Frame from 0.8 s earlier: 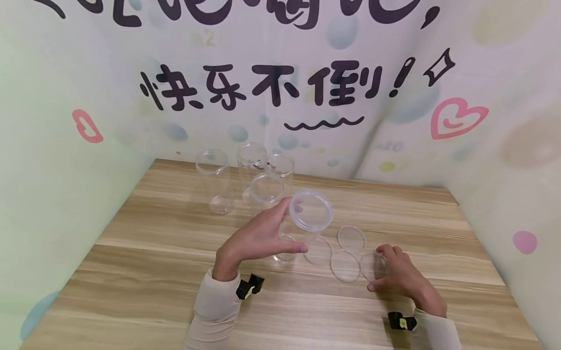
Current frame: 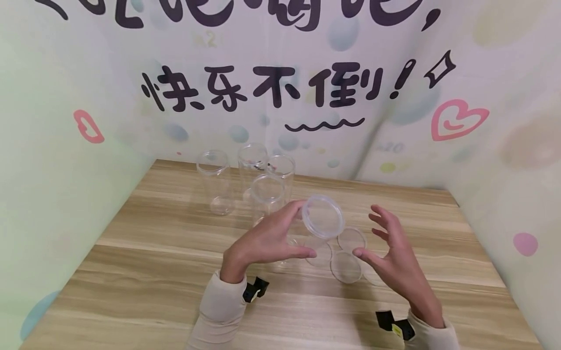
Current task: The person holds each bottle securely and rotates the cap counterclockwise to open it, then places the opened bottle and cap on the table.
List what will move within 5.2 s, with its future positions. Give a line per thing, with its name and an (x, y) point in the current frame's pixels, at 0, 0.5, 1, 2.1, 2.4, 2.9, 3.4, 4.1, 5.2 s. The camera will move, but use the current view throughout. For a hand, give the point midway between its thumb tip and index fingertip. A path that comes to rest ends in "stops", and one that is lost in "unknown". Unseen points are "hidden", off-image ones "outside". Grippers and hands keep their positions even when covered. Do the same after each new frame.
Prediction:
clear plastic screw cap: (323, 216) (332, 221) (337, 225) (334, 229) (332, 227) (337, 230) (336, 232) stops
left hand: (314, 229) (319, 230) (322, 232) (317, 240) (316, 236) (318, 240) stops
right hand: (362, 228) (332, 226) (331, 222) (328, 228) (335, 223) (331, 226) (329, 229) (330, 234) (330, 228)

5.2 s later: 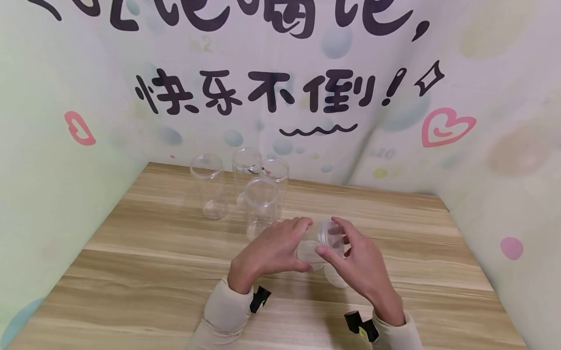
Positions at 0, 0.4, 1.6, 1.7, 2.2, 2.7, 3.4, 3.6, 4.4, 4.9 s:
right hand: (324, 231) (323, 232) (321, 242) (321, 243) (321, 244) (333, 228) (325, 234) (325, 234) (322, 240) (330, 228)

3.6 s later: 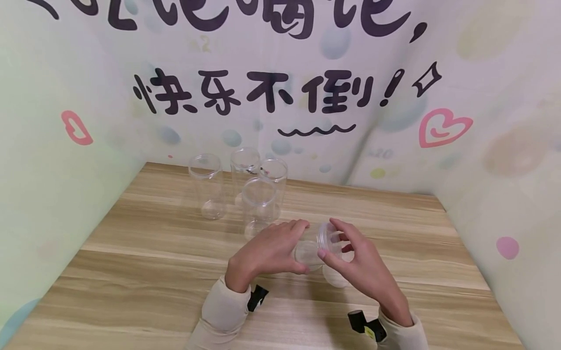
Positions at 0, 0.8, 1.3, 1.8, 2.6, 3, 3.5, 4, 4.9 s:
clear plastic bottle: (300, 246) (298, 246) (298, 244) (299, 244) (299, 244) (298, 243) (294, 242) (291, 242) (259, 239)
clear plastic screw cap: (329, 242) (326, 243) (327, 239) (329, 238) (328, 239) (328, 239) (335, 235) (344, 234) (347, 229)
left hand: (307, 250) (306, 248) (307, 246) (309, 245) (307, 246) (305, 247) (303, 244) (302, 241) (267, 231)
right hand: (323, 234) (320, 240) (329, 228) (324, 232) (323, 235) (324, 236) (331, 232) (338, 230) (341, 221)

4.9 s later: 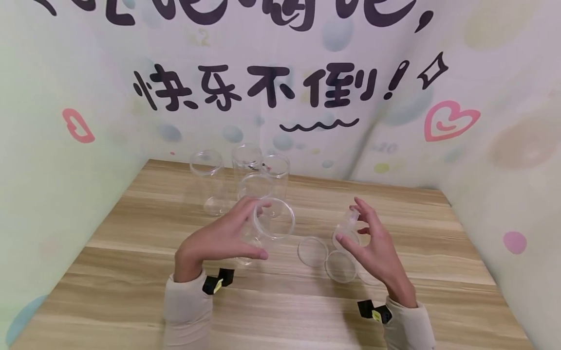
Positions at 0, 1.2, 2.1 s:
clear plastic bottle: (261, 236) (216, 214) (222, 212)
clear plastic screw cap: (350, 226) (377, 229) (376, 239)
left hand: (269, 229) (217, 206) (221, 203)
right hand: (344, 218) (376, 225) (377, 235)

